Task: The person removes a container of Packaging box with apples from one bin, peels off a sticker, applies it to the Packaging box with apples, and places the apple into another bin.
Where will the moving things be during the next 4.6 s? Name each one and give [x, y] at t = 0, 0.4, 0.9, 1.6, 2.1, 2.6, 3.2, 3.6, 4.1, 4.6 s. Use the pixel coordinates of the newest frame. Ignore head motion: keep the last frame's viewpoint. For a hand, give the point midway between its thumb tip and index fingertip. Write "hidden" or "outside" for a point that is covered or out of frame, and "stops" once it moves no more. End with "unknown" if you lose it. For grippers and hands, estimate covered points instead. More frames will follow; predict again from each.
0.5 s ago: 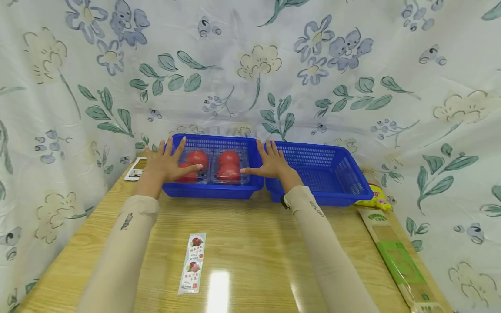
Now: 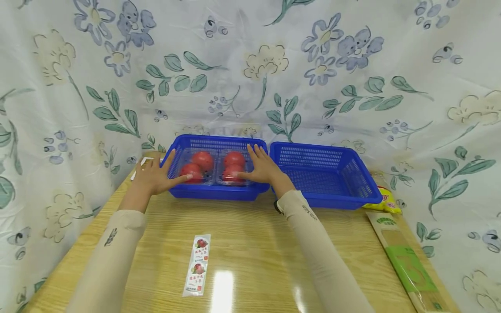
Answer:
left hand: [176, 163] [170, 169] [169, 175] stops
right hand: [238, 160] [228, 163] [231, 169] [235, 171] [237, 170] unknown

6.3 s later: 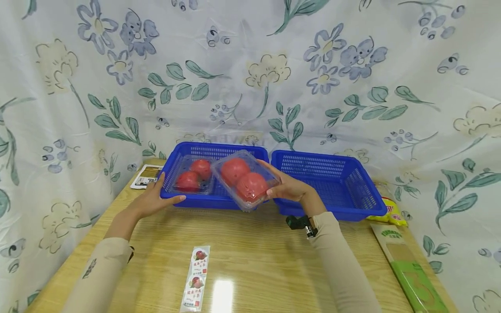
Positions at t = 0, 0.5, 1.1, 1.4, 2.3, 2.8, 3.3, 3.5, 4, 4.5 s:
clear plastic box with two red apples: [245, 180] [244, 202] [247, 229] [247, 237] [251, 234] [255, 235] [256, 231] stops
left hand: [167, 184] [204, 188] [221, 219] [219, 228] [224, 232] [230, 232] [232, 228] stops
right hand: [256, 176] [257, 192] [260, 216] [265, 218] [276, 223] [272, 235] [271, 232] stops

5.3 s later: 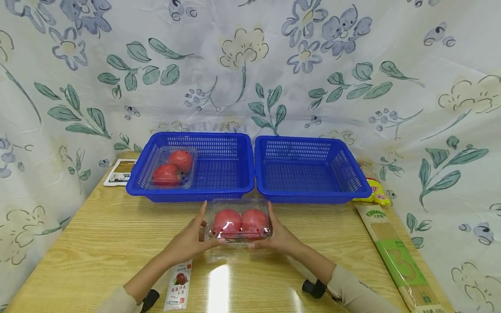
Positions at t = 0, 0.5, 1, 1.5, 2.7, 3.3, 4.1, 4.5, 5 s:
white sticker backing strip: [179, 280] [179, 280] [178, 272] [177, 267] [185, 250] [227, 269] [249, 250] [244, 244] [244, 246]
apple label sticker: hidden [183, 257] [183, 255] [183, 251] [178, 235] [221, 248] [247, 228] [247, 224] [242, 230]
left hand: [208, 220] [179, 238] [180, 248] [180, 244] [178, 237] [220, 248] [231, 248] [234, 252] [235, 252]
right hand: [255, 222] [255, 221] [256, 221] [256, 222] [263, 207] [223, 259] [237, 239] [239, 235] [233, 242]

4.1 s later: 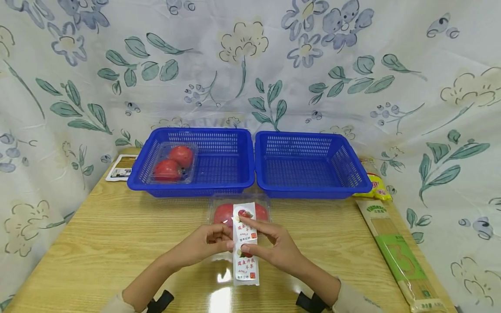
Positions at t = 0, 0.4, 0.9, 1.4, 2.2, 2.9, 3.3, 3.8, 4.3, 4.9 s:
white sticker backing strip: [246, 244] [241, 238] [242, 240] [239, 243] [237, 244] [202, 239] [193, 243] [191, 237] [192, 242] [192, 242]
apple label sticker: [246, 223] [245, 219] [241, 225] [238, 226] [246, 218] [255, 206] [252, 207] [251, 209] [246, 211] [239, 212]
left hand: [230, 243] [233, 246] [234, 247] [235, 248] [230, 245] [191, 233] [181, 232] [179, 236] [206, 213] [231, 209]
right hand: [236, 234] [238, 230] [232, 237] [231, 237] [244, 223] [253, 214] [250, 218] [248, 219] [241, 222] [235, 226]

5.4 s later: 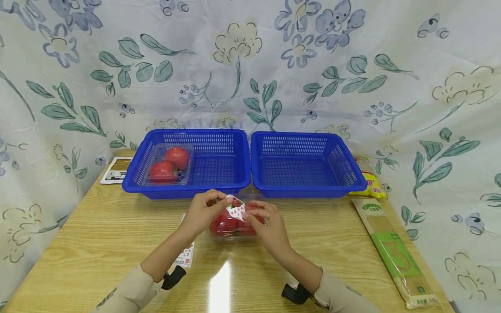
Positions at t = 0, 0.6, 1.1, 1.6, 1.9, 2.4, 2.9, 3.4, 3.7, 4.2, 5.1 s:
left hand: [227, 203] [229, 202] [230, 202] [231, 203] [231, 202] [231, 205] [231, 212] [231, 211] [224, 208] [205, 206] [210, 219]
right hand: [237, 215] [235, 219] [235, 217] [236, 216] [236, 216] [237, 212] [234, 211] [236, 210] [242, 209] [253, 205] [251, 211]

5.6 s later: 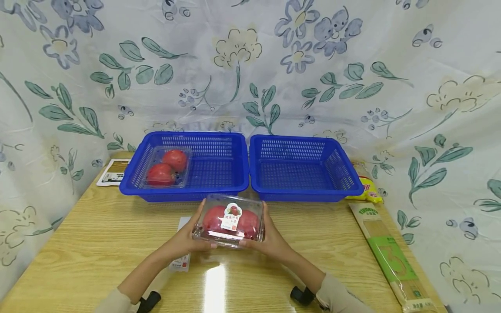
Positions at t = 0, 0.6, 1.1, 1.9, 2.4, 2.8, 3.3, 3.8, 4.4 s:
clear plastic box with two red apples: [229, 221] [221, 233] [220, 243] [240, 233] [277, 182] [285, 162] [287, 154] [282, 157] [279, 164]
apple label sticker: [231, 217] [219, 226] [218, 237] [240, 226] [279, 176] [287, 154] [288, 145] [282, 151] [277, 157]
left hand: [204, 221] [193, 224] [193, 226] [207, 210] [223, 196] [250, 187] [260, 178] stops
right hand: [248, 219] [241, 231] [238, 243] [254, 235] [289, 188] [296, 164] [296, 155] [290, 158] [284, 163]

